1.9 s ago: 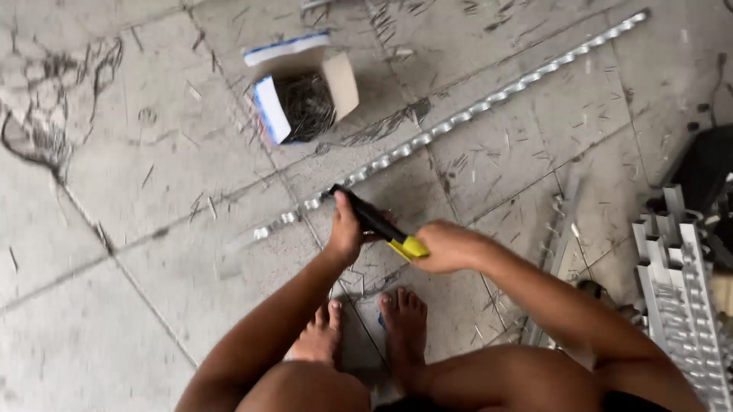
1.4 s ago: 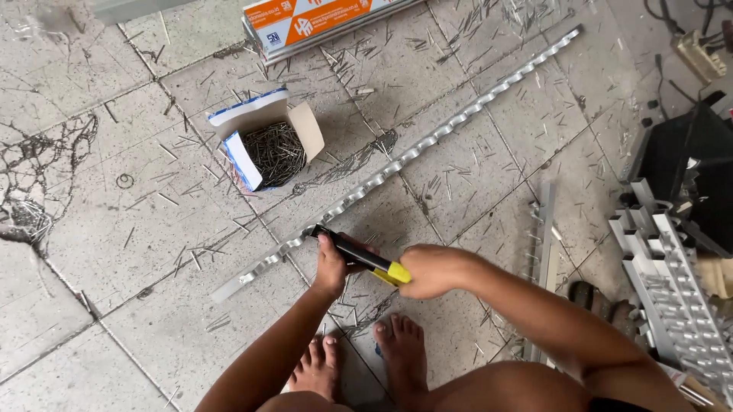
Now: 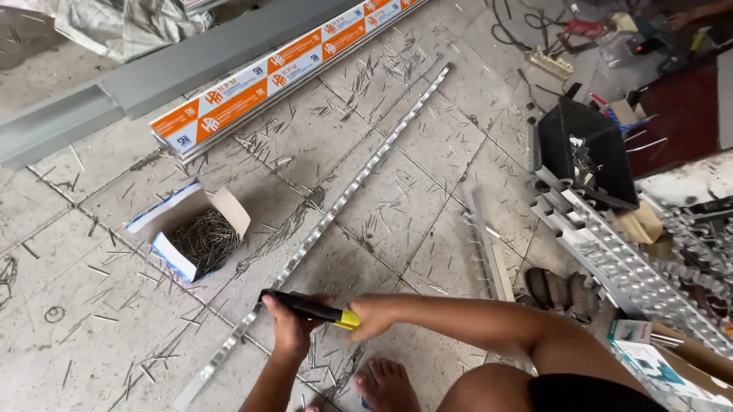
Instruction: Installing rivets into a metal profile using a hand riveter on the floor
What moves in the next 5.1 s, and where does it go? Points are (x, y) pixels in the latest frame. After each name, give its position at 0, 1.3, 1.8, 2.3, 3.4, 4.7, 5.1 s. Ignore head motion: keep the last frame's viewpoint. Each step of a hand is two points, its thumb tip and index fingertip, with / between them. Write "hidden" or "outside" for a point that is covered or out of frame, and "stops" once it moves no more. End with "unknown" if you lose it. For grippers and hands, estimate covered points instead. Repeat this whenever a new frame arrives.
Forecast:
black hand riveter with yellow grips: (312, 309) (240, 405) outside outside (225, 384) (311, 308) (292, 322)
long wavy silver metal profile: (332, 214) (349, 173) (319, 214) (319, 214) (319, 214) (325, 205) (319, 215)
left hand: (261, 299)/(320, 298) outside/(234, 402) outside outside (268, 366)/(221, 386) (228, 340)/(219, 332) (236, 341)/(218, 329)
right hand: (352, 343)/(367, 327) (279, 277)/(267, 282) (180, 257)/(188, 259) (168, 276)/(162, 277) (313, 395)/(268, 340) (329, 319)/(343, 334) (317, 330)/(326, 340)

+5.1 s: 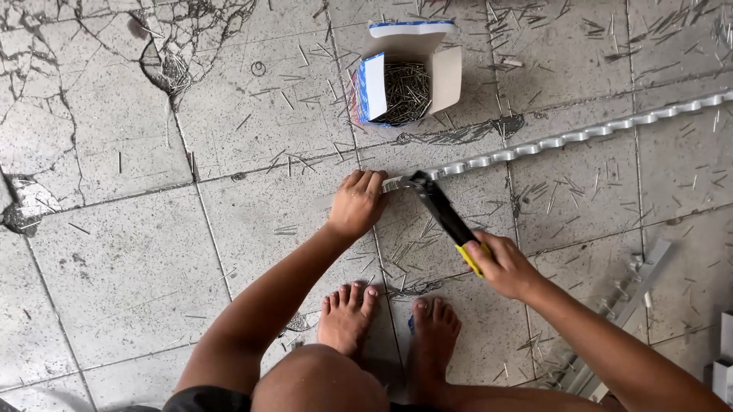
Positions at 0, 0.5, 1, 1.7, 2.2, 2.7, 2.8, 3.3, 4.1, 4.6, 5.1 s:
black hand riveter with yellow grips: (447, 217) (435, 216) (435, 207) (450, 212) (432, 216) (426, 226) (434, 221) (445, 216) (357, 251) (389, 240) (406, 270)
long wavy silver metal profile: (550, 143) (540, 148) (582, 139) stops
left hand: (388, 195)/(385, 176) (390, 190)/(383, 185) (399, 199)/(392, 182) (400, 165)/(439, 191) (386, 170)/(421, 202) (385, 178)/(418, 206) (381, 171)/(417, 195) (423, 179)/(442, 199) (360, 266)/(337, 229) (396, 257)/(386, 236) (395, 284)/(396, 256)
right hand: (467, 241)/(461, 253) (458, 235)/(463, 257) (455, 237)/(472, 251) (480, 261)/(490, 250) (460, 267)/(479, 273) (453, 278)/(466, 279) (457, 274)/(471, 272) (457, 257)/(462, 253) (393, 64)/(395, 68) (397, 74)/(395, 77) (410, 235)/(401, 222)

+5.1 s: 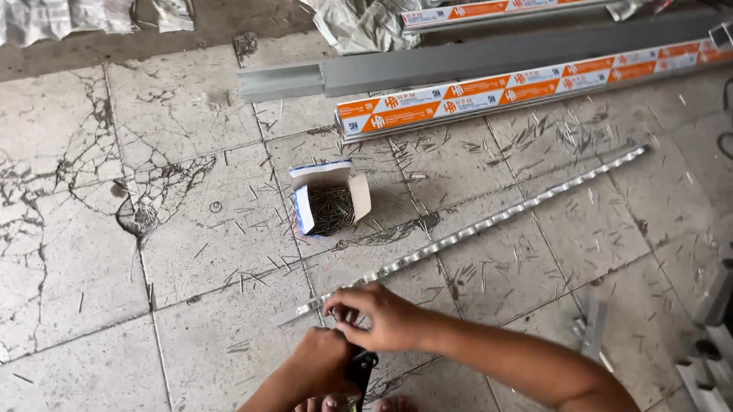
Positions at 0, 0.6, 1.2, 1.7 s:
black hand riveter with yellow grips: (360, 372) (367, 372) (357, 345) (394, 296)
left hand: (351, 389)/(349, 359) (361, 389)/(355, 359) (377, 360)/(358, 347) (340, 312)/(316, 283)
right hand: (342, 325)/(329, 313) (357, 322)/(335, 307) (373, 335)/(354, 289) (418, 323)/(424, 335)

